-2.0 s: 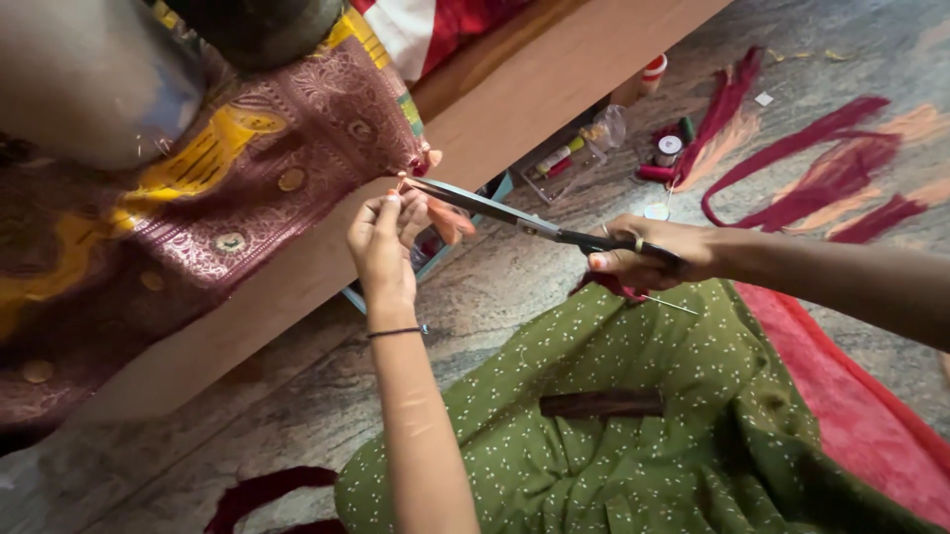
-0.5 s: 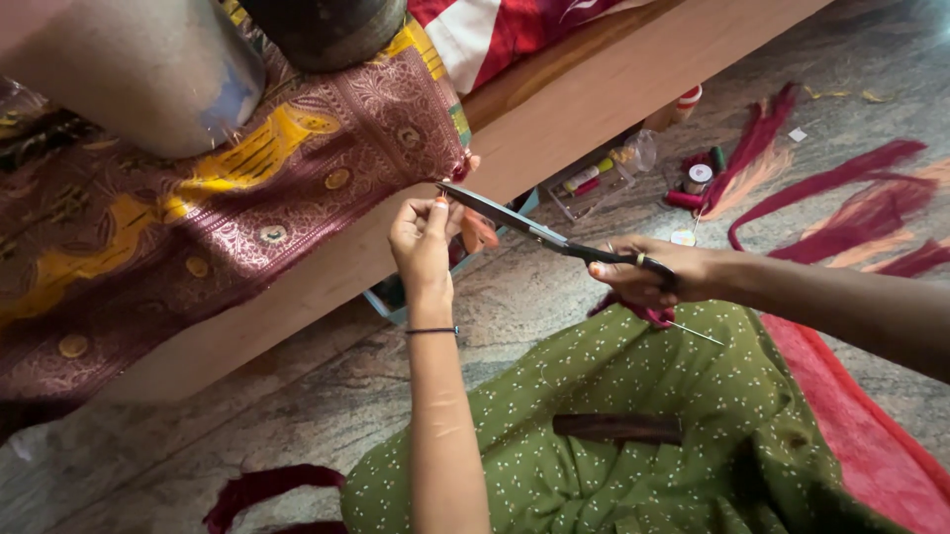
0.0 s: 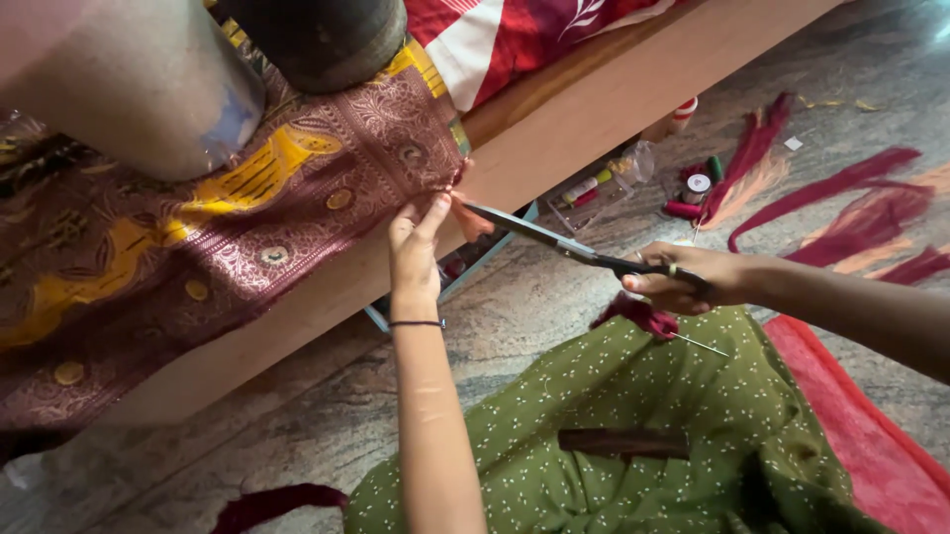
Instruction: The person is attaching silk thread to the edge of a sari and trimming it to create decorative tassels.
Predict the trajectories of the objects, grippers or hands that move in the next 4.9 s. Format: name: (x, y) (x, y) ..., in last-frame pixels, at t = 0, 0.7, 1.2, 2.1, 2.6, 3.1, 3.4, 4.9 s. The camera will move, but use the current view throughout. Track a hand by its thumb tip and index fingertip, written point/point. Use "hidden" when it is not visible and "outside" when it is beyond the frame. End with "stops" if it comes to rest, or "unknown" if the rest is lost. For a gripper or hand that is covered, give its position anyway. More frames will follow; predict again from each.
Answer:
black-handled scissors: (591, 257) (607, 236) (601, 198) (556, 187) (558, 191) (703, 377) (701, 450) (701, 450)
peach silk thread bundle: (471, 220) (480, 236) (481, 259) (476, 253) (477, 254) (463, 264) (465, 277) (510, 477)
left hand: (443, 199)/(447, 192) (449, 198)/(468, 215) (458, 216)/(475, 216) (457, 220)/(471, 215) (456, 214)/(470, 217) (437, 229)/(451, 224) (439, 249)/(453, 241) (426, 205)/(427, 193)
right hand: (628, 282)/(656, 297) (628, 272)/(641, 264) (646, 242)/(663, 217) (603, 231)/(612, 186) (615, 234)/(616, 192) (733, 388)/(720, 375) (655, 398)/(640, 395) unknown

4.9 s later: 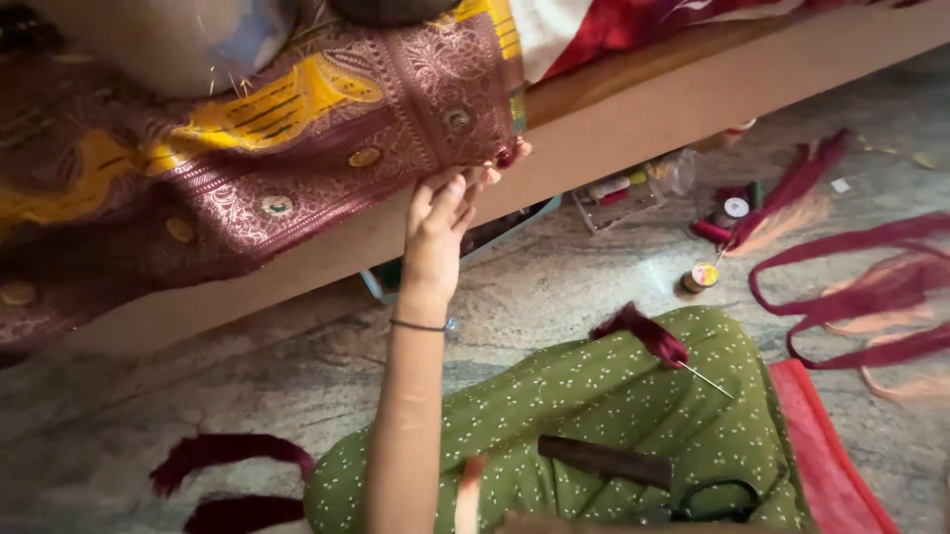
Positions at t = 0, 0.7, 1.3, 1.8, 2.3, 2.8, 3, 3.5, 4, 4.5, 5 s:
maroon silk thread bundle: (643, 331) (643, 331) (643, 331) (643, 331) (643, 331) (643, 331) (643, 331) (639, 350) (578, 304) (507, 274) (508, 277)
left hand: (459, 187)/(462, 173) (497, 184)/(505, 179) (509, 195)/(513, 195) (452, 197)/(496, 181) (532, 205)/(535, 189) (470, 206)/(508, 199) (467, 201)/(511, 203) (514, 228)/(517, 221) (431, 200)/(433, 183) (463, 219)/(460, 238) (463, 210)/(468, 224)

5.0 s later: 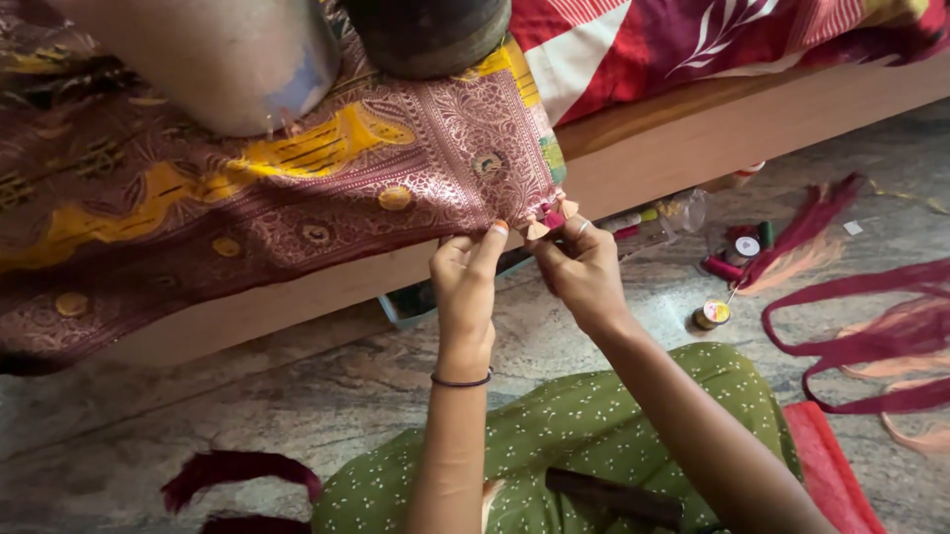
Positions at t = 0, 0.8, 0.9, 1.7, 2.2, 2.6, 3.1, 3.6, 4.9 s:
maroon silk thread bundle: (535, 293) (537, 298) (534, 304) (497, 259) (538, 284) (522, 281) (511, 283) (509, 298) (504, 172)
left hand: (497, 228)/(501, 241) (492, 234)/(492, 265) (501, 232)/(499, 250) (511, 232)/(480, 207) (510, 229)/(524, 218) (499, 238)/(515, 223) (487, 235)/(508, 210) (489, 235)/(509, 227) (493, 242)/(518, 215)
right hand: (532, 236)/(527, 234) (523, 239)/(522, 239) (525, 242)/(524, 231) (529, 213)/(529, 206) (521, 195)/(513, 188) (519, 183)/(513, 175) (503, 194)/(497, 183) (504, 168)/(501, 157) (508, 14)/(499, 24)

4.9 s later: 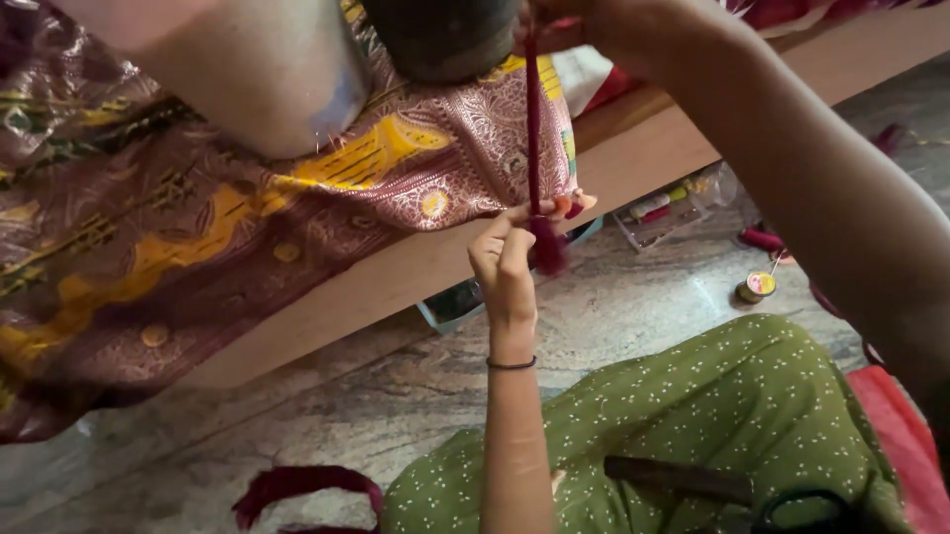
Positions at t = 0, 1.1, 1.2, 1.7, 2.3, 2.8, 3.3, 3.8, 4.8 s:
maroon silk thread bundle: (534, 163) (567, 133) (595, 203) (556, 285) (527, 243) (561, 278) (533, 270) (578, 272) (555, 280)
left hand: (526, 235)/(549, 206) (545, 233)/(556, 217) (547, 235)/(539, 209) (530, 235)/(513, 245) (518, 235)/(506, 252) (510, 251)/(491, 231) (530, 223)/(547, 221) (537, 235)/(558, 227) (538, 235)/(551, 228)
right hand: (529, 7)/(519, 18) (819, 23)/(777, 64) (785, 133)/(749, 163) (587, 379)/(589, 386) (551, 246)/(536, 264) (536, 232)/(528, 240) (540, 240)/(524, 239) (599, 290)/(569, 308) (561, 312)/(562, 335)

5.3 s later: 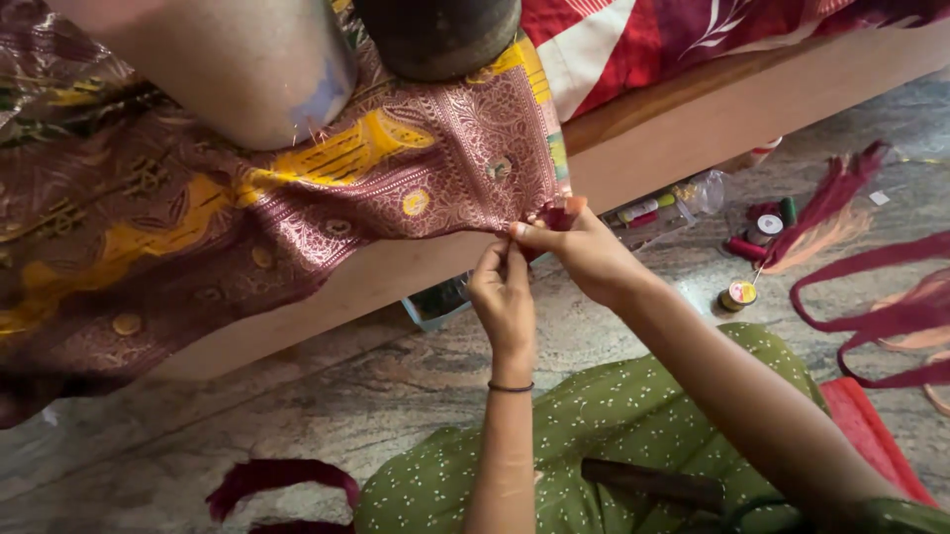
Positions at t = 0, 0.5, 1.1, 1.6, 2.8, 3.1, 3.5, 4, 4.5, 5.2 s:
maroon silk thread bundle: (542, 234) (533, 241) (555, 274) (548, 260) (526, 254) (523, 247) (523, 256) (529, 263) (524, 258) (539, 258)
dark brown comb: (650, 484) (650, 484) (650, 484) (626, 309) (570, 244) (628, 249) (616, 238) (622, 256) (600, 247) (618, 452)
left hand: (515, 242)/(528, 243) (525, 231)/(540, 224) (535, 225)/(554, 222) (532, 216)/(550, 216) (507, 210)/(525, 207) (509, 210)/(525, 210) (516, 213)/(532, 213) (515, 214)/(528, 206) (508, 213)/(524, 213) (528, 231)/(539, 235)
right hand: (521, 226)/(514, 226) (536, 238)/(520, 236) (632, 440)/(649, 438) (634, 303)/(605, 298) (602, 241)/(578, 235) (601, 229)/(608, 236) (575, 222)/(556, 227) (587, 251)/(570, 257) (605, 245)/(596, 230) (602, 426)/(588, 406)

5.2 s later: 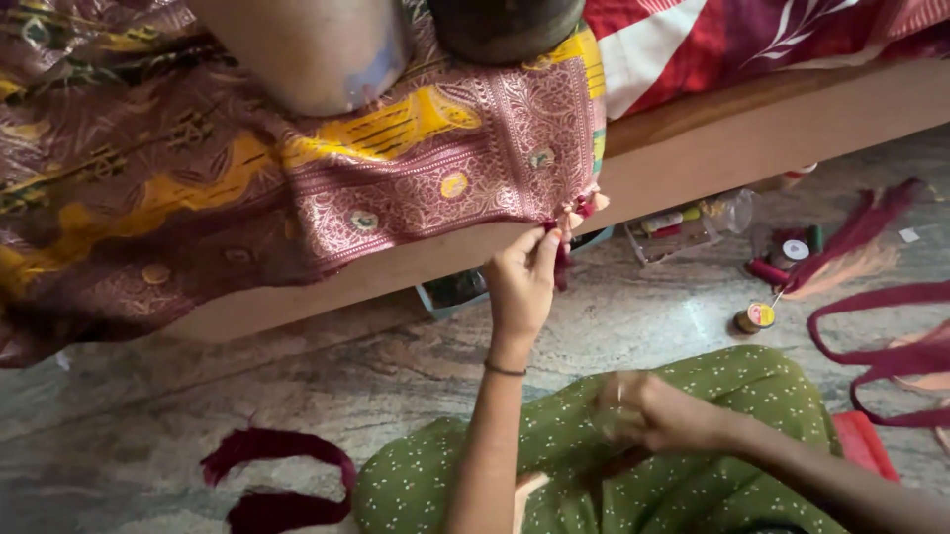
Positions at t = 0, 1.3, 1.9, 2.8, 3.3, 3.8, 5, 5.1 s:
maroon silk thread bundle: (563, 260) (562, 307) (560, 310) (557, 315) (559, 252) (582, 279) (563, 276) (566, 278)
dark brown comb: (620, 460) (615, 487) stops
left hand: (556, 232)/(565, 237) (552, 237)/(553, 242) (555, 241)/(560, 246) (539, 245)/(540, 240) (556, 230)/(558, 233) (563, 225)/(566, 223) stops
right hand: (606, 433)/(593, 412) (558, 266)/(556, 252) (388, 99)/(387, 106) (514, 282)/(514, 282) unknown

